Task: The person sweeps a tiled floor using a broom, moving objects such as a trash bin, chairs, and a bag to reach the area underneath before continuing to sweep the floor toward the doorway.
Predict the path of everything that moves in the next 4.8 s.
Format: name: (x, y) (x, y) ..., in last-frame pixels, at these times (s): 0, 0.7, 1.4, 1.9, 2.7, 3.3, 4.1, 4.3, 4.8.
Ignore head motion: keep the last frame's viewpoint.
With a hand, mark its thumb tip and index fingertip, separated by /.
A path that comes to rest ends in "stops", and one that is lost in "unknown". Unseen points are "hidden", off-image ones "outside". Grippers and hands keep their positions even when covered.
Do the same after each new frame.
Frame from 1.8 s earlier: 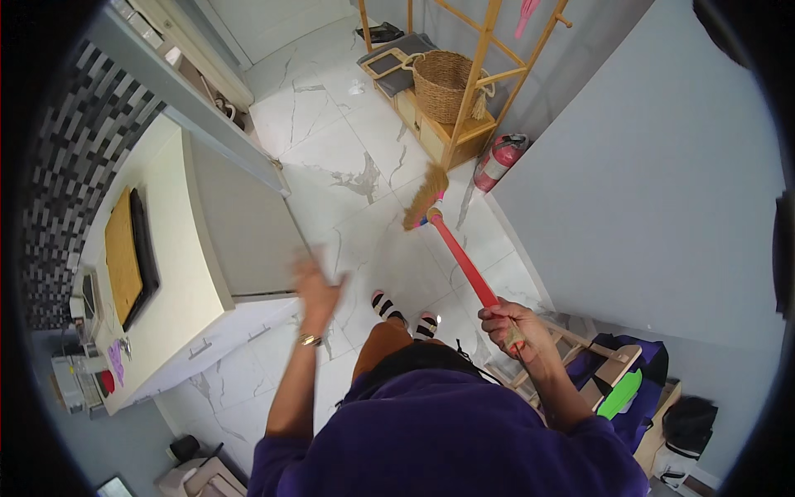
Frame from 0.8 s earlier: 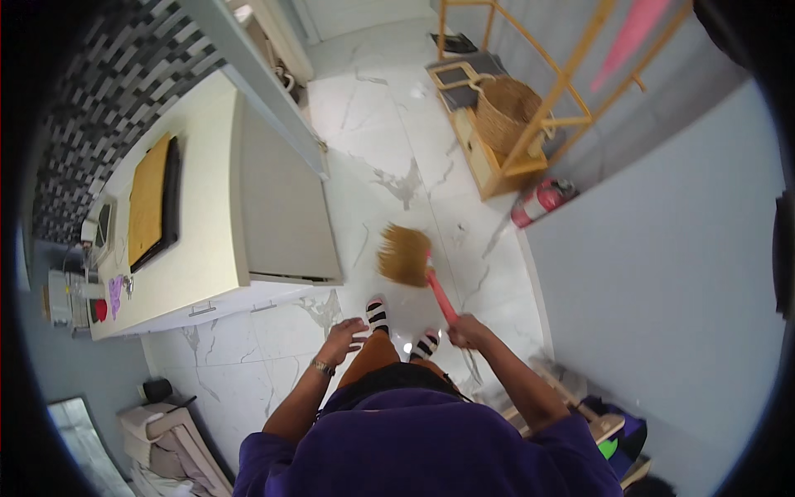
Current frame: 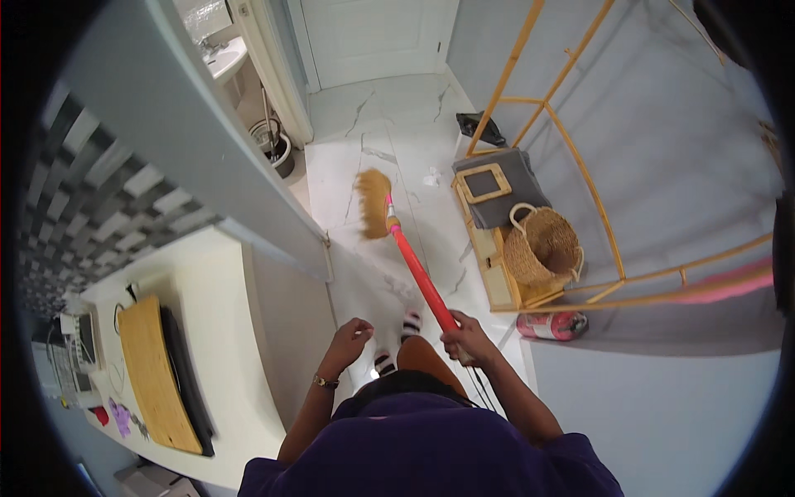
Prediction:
red-handled straw broom: (397, 235) (392, 70) (353, 60) (422, 41) (435, 104) (411, 20) (436, 136) (386, 109) (358, 39)
left hand: (370, 331)/(370, 330) (331, 196)/(327, 200) (338, 91)/(334, 92) (340, 58)/(338, 60) (370, 35)/(373, 36) (368, 40)/(373, 42) (416, 49)/(417, 52) (440, 57)/(440, 59) (439, 63)/(440, 67)
right hand: (444, 337)/(442, 312) (416, 75)/(415, 79) (362, 72)/(366, 72) (422, 49)/(423, 50) (416, 102)/(413, 100) (386, 20)/(384, 20) (385, 102)/(380, 103) (342, 48)/(336, 55) (360, 18)/(360, 15)

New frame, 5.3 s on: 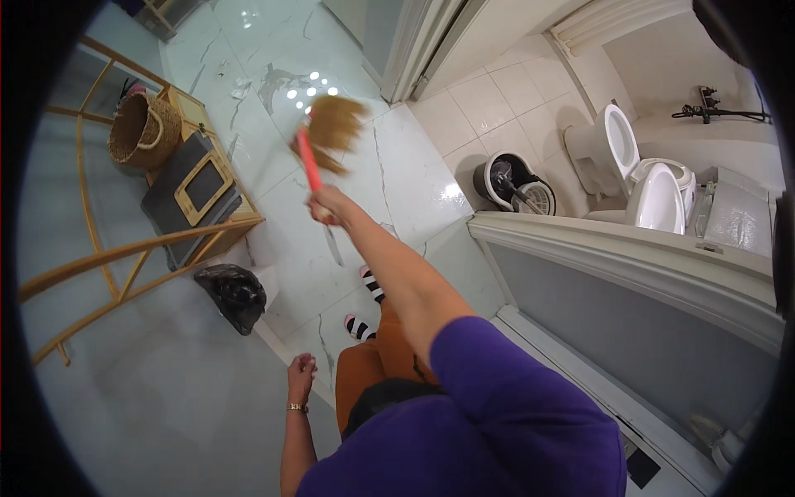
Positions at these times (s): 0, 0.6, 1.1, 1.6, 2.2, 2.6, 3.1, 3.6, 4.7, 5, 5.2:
red-handled straw broom: (307, 147) (411, 253) (440, 261) (301, 79) (315, 79) (410, 163) (265, 37) (331, 101) (268, 29) (361, 57) (435, 102)
left hand: (311, 362)/(309, 358) (312, 278)/(312, 268) (310, 249)/(311, 240) (261, 220)/(262, 214) (257, 189)/(259, 186) (282, 162)/(285, 159) (266, 97)/(272, 110) (270, 146)/(275, 152) (270, 133)/(274, 138) (305, 131)/(308, 137) (302, 150)/(303, 156)
right hand: (307, 205)/(309, 205) (476, 417)/(477, 386) (422, 291)/(424, 290) (274, 126)/(274, 132) (346, 237)/(359, 212) (383, 236)/(383, 236) (271, 123)/(278, 112) (302, 195)/(320, 189) (333, 110)/(334, 102) (464, 166)/(460, 152) (488, 218)/(488, 206)

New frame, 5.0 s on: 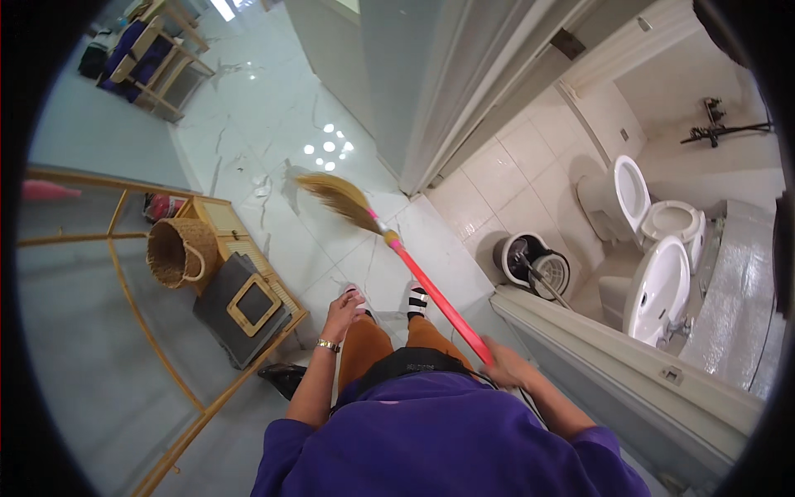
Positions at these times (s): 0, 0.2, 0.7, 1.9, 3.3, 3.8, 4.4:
red-handled straw broom: (397, 246) (464, 281) (303, 208) (296, 241) (253, 169) (224, 154) (217, 210)
left hand: (356, 298)/(358, 295) (354, 307)/(355, 304) (307, 309)/(307, 307) (249, 300)/(248, 292) (284, 314)/(283, 307) (286, 315)/(283, 307) (384, 400)/(381, 399)
right hand: (481, 368)/(481, 341) (494, 398)/(499, 376) (333, 272)/(338, 264) (351, 346)/(358, 324) (288, 252)/(292, 232) (303, 230)/(304, 218) (286, 221)/(294, 226)

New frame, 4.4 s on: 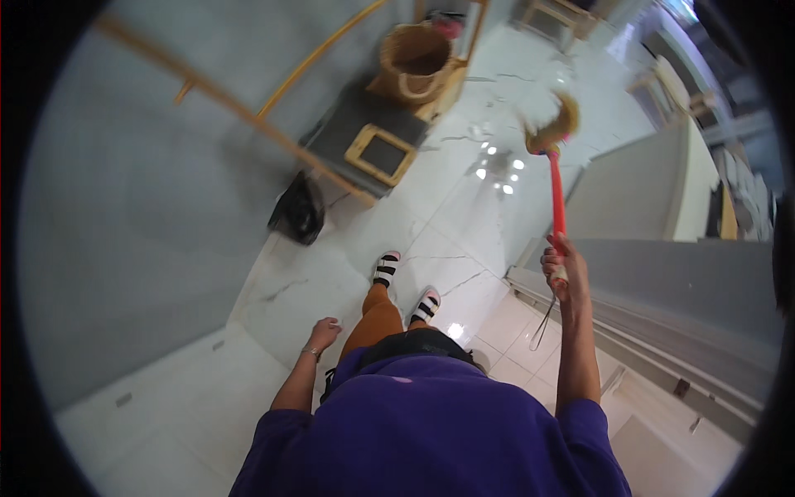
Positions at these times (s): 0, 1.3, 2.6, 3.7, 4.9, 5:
red-handled straw broom: (554, 159) (414, 198) (254, 294) (442, 193) (409, 325) (408, 332)
small trash bin with black liner: (299, 209) (299, 209) (243, 353) (254, 283) stops
wooden clothes rack: (366, 109) (366, 109) (366, 109) (366, 109) (410, 134) (416, 139)
left hand: (340, 328)/(336, 322) (294, 271)/(300, 275) (263, 377)/(262, 375) (300, 260)/(294, 249) (504, 201)/(493, 207) (518, 208)/(510, 209)
right hand: (559, 235)/(552, 240) (425, 279)/(424, 281) (293, 316)/(295, 314) (457, 292)/(458, 287) (410, 418)/(418, 410) (417, 423)/(424, 412)

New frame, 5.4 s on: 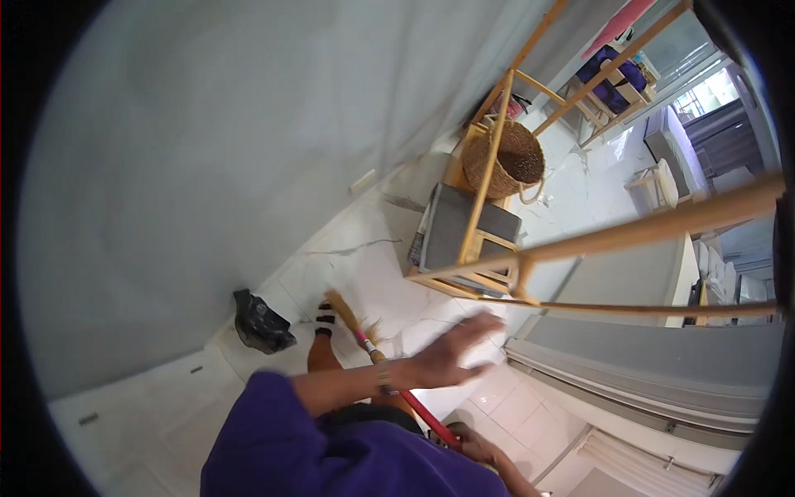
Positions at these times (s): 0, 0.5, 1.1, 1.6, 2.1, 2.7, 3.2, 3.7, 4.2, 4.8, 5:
red-handled straw broom: (378, 358) (427, 147) (370, 223) (400, 212) (465, 399) (532, 375) (495, 351) (567, 253) (621, 182) (564, 143) (589, 138)
wooden clothes rack: (478, 211) (475, 189) (475, 189) (475, 189) (484, 206) (434, 179) (418, 162) (426, 173) stops
left hand: (487, 357)/(493, 315) (183, 182)/(170, 166) (184, 201)/(182, 185) (345, 262)/(352, 260) (435, 247)/(458, 253) (337, 192)/(350, 197) (308, 173)/(321, 181) (388, 284)/(375, 295) (479, 264)/(469, 270) (552, 187)/(545, 190) (565, 160)/(559, 159)
right hand: (445, 443)/(441, 436) (414, 203)/(416, 202) (387, 265)/(388, 265) (403, 332)/(415, 312) (446, 473)/(454, 461) (489, 462)/(499, 447) (514, 421)/(506, 412) (559, 285)/(557, 286) (652, 239)/(643, 236) (571, 162)/(567, 165) (616, 170)/(607, 171)

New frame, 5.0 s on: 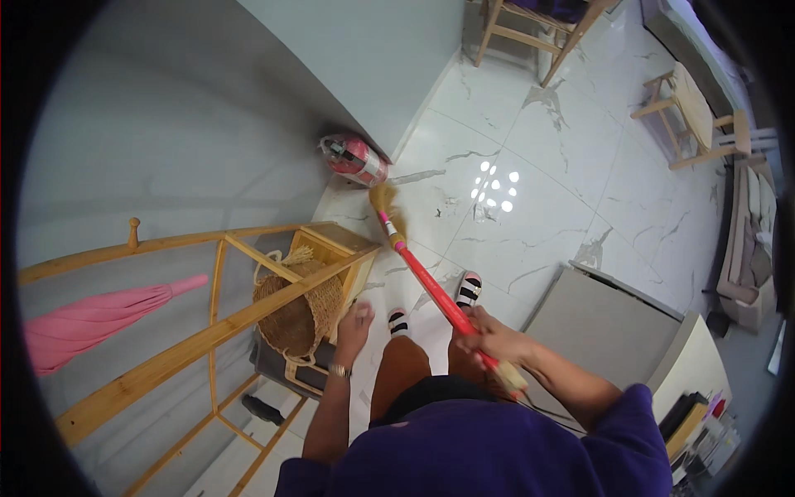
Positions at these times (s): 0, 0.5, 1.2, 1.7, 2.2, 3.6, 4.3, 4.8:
red-handled straw broom: (404, 251) (417, 218) (444, 227) (399, 202) (372, 221) (461, 220) (460, 254) (436, 247)
red fire extinguisher: (355, 160) (355, 160) (363, 162) (389, 244) (399, 284) (395, 241) (349, 152) (361, 149)
left hand: (370, 312)/(366, 305) (334, 173)/(335, 174) (362, 154)/(355, 158) (395, 245)/(374, 238) (416, 298)/(411, 306) (393, 240)/(386, 235) (350, 143)/(347, 146) (381, 291)/(370, 283)
right hand: (456, 335)/(455, 315) (470, 311)/(470, 287) (539, 359)/(538, 325) (566, 344)/(553, 302) (425, 276)/(422, 268) (548, 349)/(540, 321) (537, 403)/(541, 371) (491, 313)/(485, 296)

